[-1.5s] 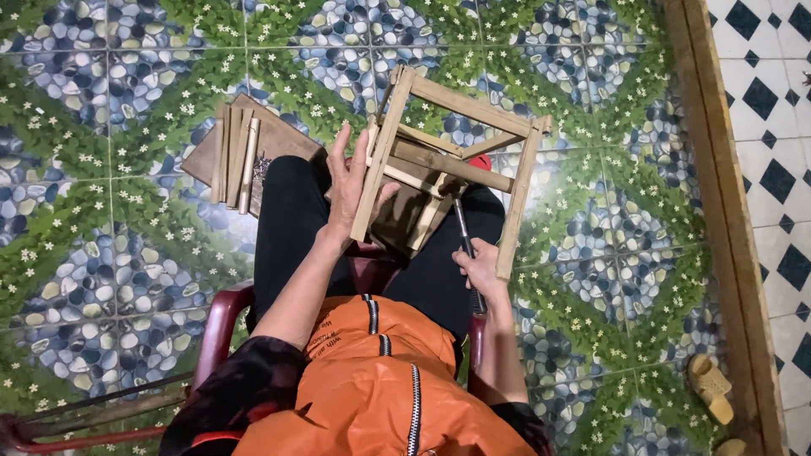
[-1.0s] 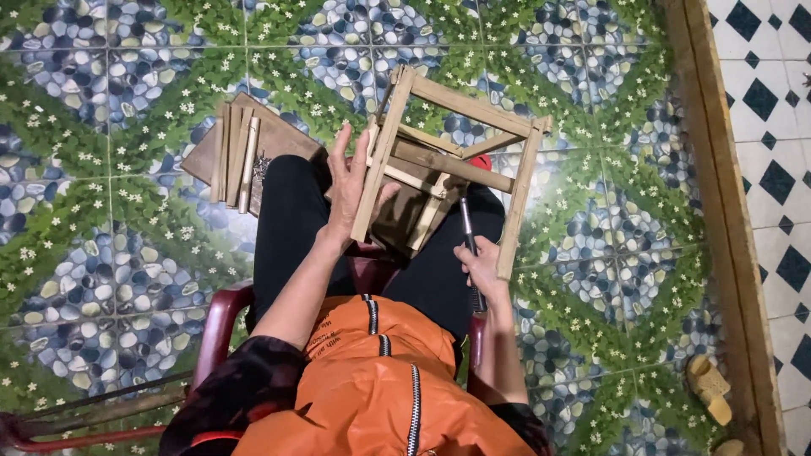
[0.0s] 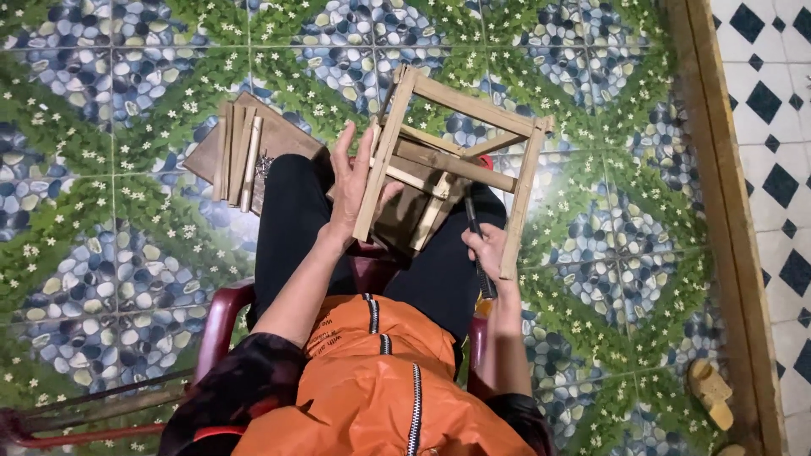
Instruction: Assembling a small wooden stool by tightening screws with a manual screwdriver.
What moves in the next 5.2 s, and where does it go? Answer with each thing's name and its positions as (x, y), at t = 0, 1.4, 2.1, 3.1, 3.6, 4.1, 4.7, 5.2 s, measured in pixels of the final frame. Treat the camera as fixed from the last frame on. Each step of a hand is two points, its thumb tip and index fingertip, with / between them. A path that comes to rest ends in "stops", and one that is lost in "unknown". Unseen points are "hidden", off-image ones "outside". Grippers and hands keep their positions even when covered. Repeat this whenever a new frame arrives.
right hand: (465, 234)/(465, 237) (459, 247)/(458, 246) stops

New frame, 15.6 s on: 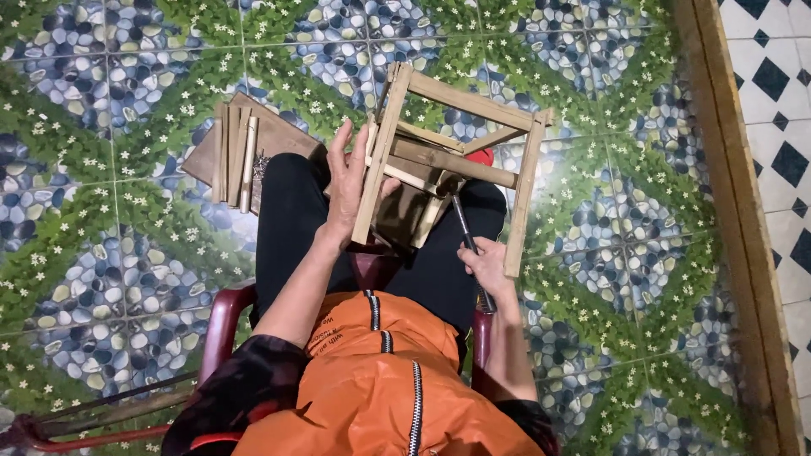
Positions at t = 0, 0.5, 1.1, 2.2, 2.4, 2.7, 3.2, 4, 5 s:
left hand: (404, 180)/(365, 126) (403, 180)/(367, 127) (404, 180)/(367, 127) (402, 187)/(387, 153) (407, 202)/(400, 174) (403, 199)/(395, 180) (401, 196)/(394, 182) (373, 181)/(392, 179) (411, 134)/(459, 101)

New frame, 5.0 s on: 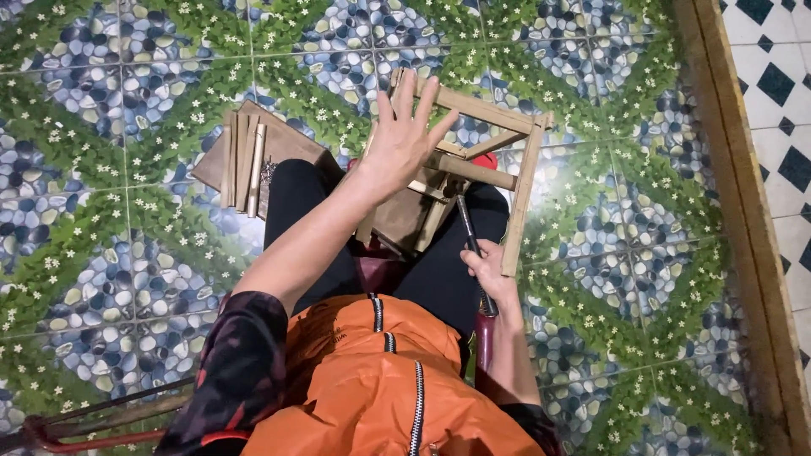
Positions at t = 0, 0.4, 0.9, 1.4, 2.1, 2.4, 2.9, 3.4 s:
left hand: (411, 139)/(457, 107) (424, 164)/(451, 106) (406, 145)/(449, 107) (406, 141)/(448, 110) (405, 144)/(444, 109) (404, 146)/(449, 107) (408, 148)/(446, 106) (399, 145)/(442, 108)

